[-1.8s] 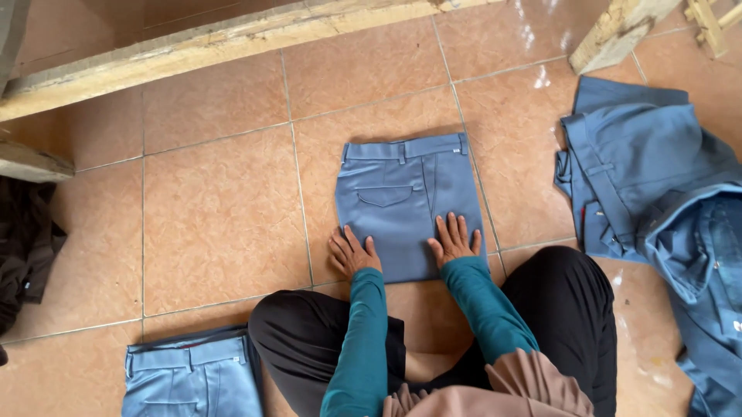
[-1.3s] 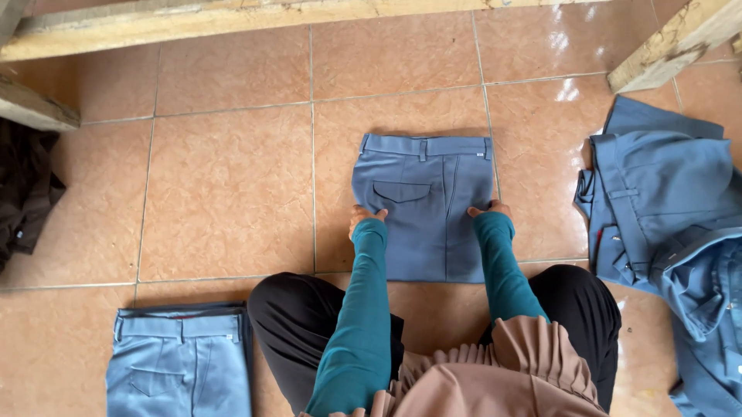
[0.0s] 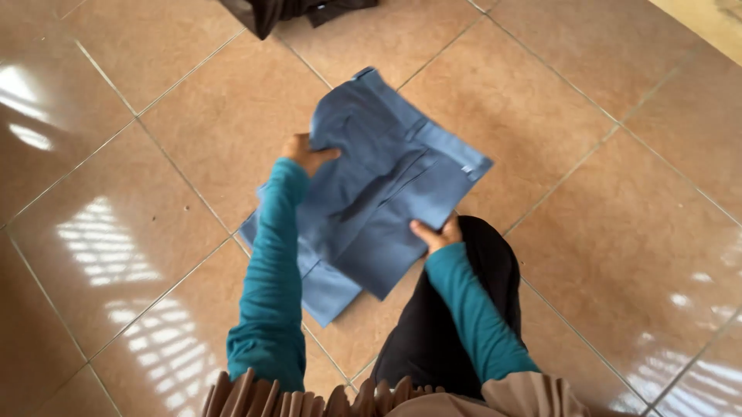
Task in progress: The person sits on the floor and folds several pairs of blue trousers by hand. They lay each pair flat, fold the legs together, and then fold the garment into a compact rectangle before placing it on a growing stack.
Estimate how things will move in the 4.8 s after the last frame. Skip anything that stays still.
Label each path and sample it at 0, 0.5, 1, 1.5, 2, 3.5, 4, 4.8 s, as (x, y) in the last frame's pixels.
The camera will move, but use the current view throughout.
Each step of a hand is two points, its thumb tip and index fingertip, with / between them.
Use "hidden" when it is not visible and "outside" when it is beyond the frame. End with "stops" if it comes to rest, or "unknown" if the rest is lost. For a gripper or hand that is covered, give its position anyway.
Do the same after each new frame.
folded blue trousers: (380, 185) (336, 222) (322, 215) (320, 217) (322, 217) hidden hidden hidden
left hand: (342, 153)/(325, 143) (298, 199)/(280, 194) (339, 200)/(317, 175) (377, 215)/(361, 197) (393, 203)/(377, 183) outside outside outside
right hand: (407, 220)/(432, 202) (352, 265)/(375, 251) (403, 218)/(421, 191) (380, 211)/(379, 188) (396, 198)/(400, 174) outside outside outside

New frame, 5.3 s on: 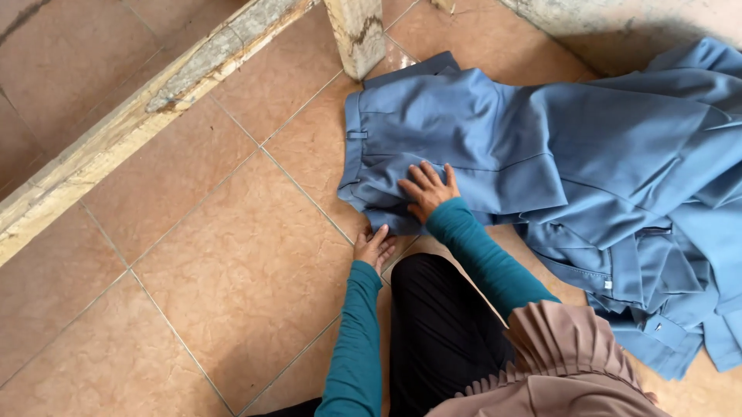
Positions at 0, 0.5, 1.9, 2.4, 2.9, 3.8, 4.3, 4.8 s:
blue trousers: (522, 145) (512, 162) (327, 266) (301, 280) (241, 343) (208, 360) (212, 356) (221, 345)
left hand: (390, 222)/(373, 224) (338, 229)/(345, 234) (204, 390)/(234, 396) (237, 367)/(255, 355) (218, 372)/(180, 386) (192, 387)/(166, 390) (187, 349)/(180, 335) (215, 287)/(213, 284)
right hand: (410, 209)/(401, 183) (416, 241)/(416, 237) (296, 338)/(272, 328) (322, 332)/(295, 327) (286, 371)/(279, 358) (340, 251)/(345, 240) (373, 232)/(382, 217) (384, 224)/(392, 214)

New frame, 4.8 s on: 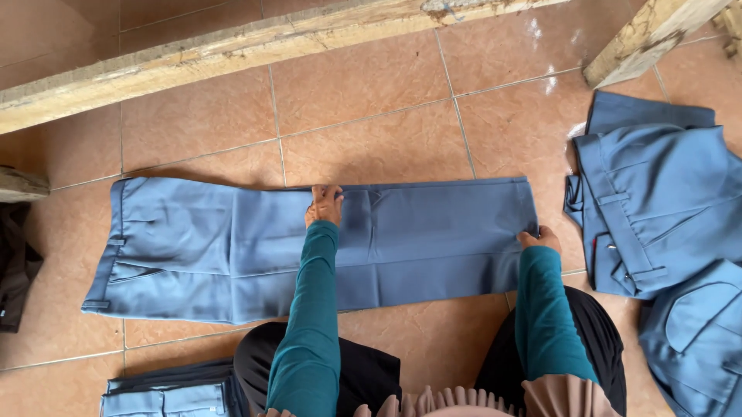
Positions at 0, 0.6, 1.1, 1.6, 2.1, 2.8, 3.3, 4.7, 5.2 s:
blue trousers: (315, 248) (317, 247) (311, 246) (313, 247) (322, 244) (330, 244) (335, 247) (312, 257) (335, 259)
left hand: (342, 196)/(341, 192) (340, 191)/(337, 186) (366, 206)/(363, 188) (376, 208)/(364, 187) (345, 203)/(335, 182) (348, 254)/(330, 238) (421, 215)/(413, 191) (401, 289)/(389, 266) (453, 291)/(442, 268)
right hand: (521, 234)/(530, 230) (523, 231)/(535, 229) (509, 227)/(537, 222) (515, 212)/(539, 194) (484, 212)/(499, 196) (485, 216)/(500, 195) (488, 217)/(502, 197) (507, 248)/(528, 239) (613, 304)/(591, 284)

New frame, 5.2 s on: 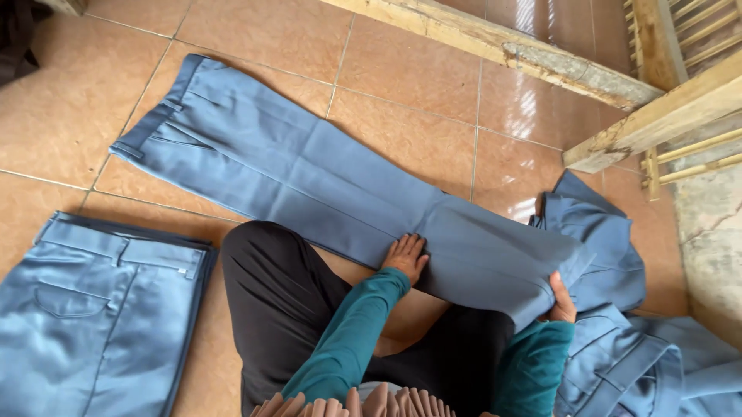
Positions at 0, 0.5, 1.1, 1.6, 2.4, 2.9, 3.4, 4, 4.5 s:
blue trousers: (348, 191) (321, 194) (319, 198) (324, 188) (320, 182) (314, 178) stops
left hand: (428, 257)/(424, 239) (418, 316)/(413, 284) (432, 309)/(431, 303) (342, 221)/(332, 205) (370, 223)/(364, 201) (371, 218)/(368, 196) stops
right hand: (556, 275)/(542, 266) (467, 194)/(469, 185) (416, 255)/(425, 238) (418, 256)/(428, 238) (397, 240)/(406, 223) (446, 224)/(460, 213) (364, 205)/(375, 182) (435, 214)/(441, 197) (457, 216)/(466, 217)

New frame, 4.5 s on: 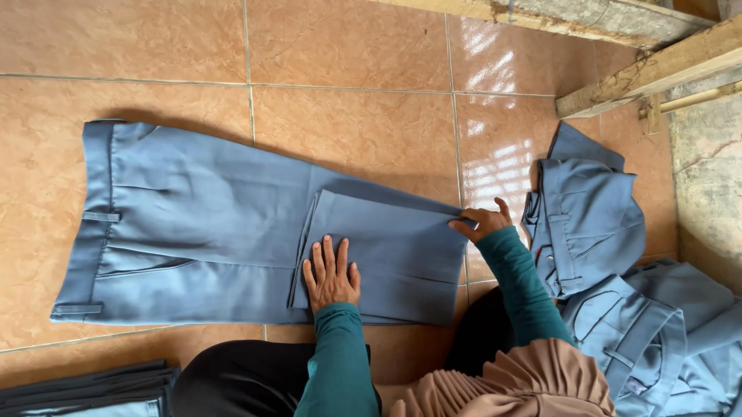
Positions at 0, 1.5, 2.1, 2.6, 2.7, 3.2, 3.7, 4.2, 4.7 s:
blue trousers: (267, 234) (267, 230) (259, 230) (255, 228) (256, 228) (263, 231) (282, 231) (367, 236) (366, 261)
left hand: (353, 265)/(345, 239) (351, 263)/(343, 239) (349, 267)/(340, 242) (352, 265)/(343, 240) (352, 264)/(343, 240) (351, 267)/(341, 243) (339, 266)/(317, 249) (398, 275)/(386, 251) (379, 321)/(393, 313)
right hand: (450, 224)/(460, 220) (456, 216)/(479, 205) (440, 257)/(465, 245) (436, 212)/(449, 194) (450, 208)/(469, 194) (405, 270)/(419, 245) (434, 258)/(457, 239) (537, 276)/(553, 255) (429, 235)/(435, 214)

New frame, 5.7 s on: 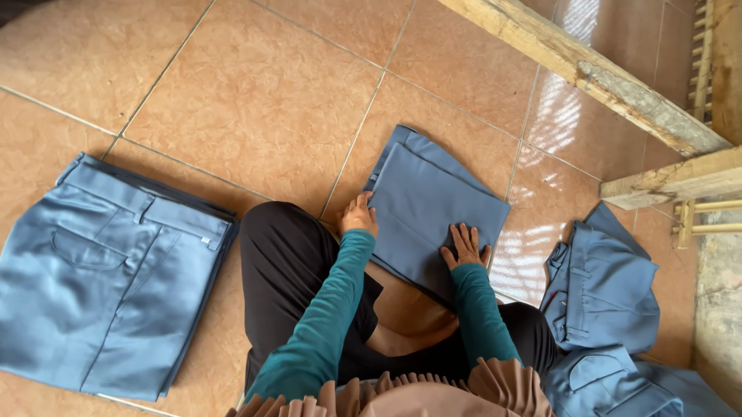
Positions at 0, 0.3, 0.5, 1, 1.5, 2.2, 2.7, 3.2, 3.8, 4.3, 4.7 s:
blue trousers: (431, 214) (432, 208) (428, 208) (430, 206) (428, 209) (435, 208) (435, 210) (436, 213) (436, 212) (442, 216) (399, 198)
left hand: (372, 210)/(369, 196) (375, 207)/(372, 175) (411, 209)/(408, 188) (423, 200)/(423, 177) (421, 160)/(422, 140) (411, 198)/(410, 178) (413, 228)/(415, 205) (421, 260)/(438, 244) (374, 222)/(347, 194) (389, 224)/(367, 210) (430, 204)/(409, 177)
right hand: (442, 249)/(452, 225) (440, 245)/(451, 220) (409, 222)/(416, 203) (457, 207)/(474, 193) (480, 195)/(494, 185) (466, 236)/(482, 227) (450, 253)/(467, 241) (436, 255)/(447, 238) (454, 254)/(468, 239) (419, 284)/(448, 246) (416, 260)/(425, 238)

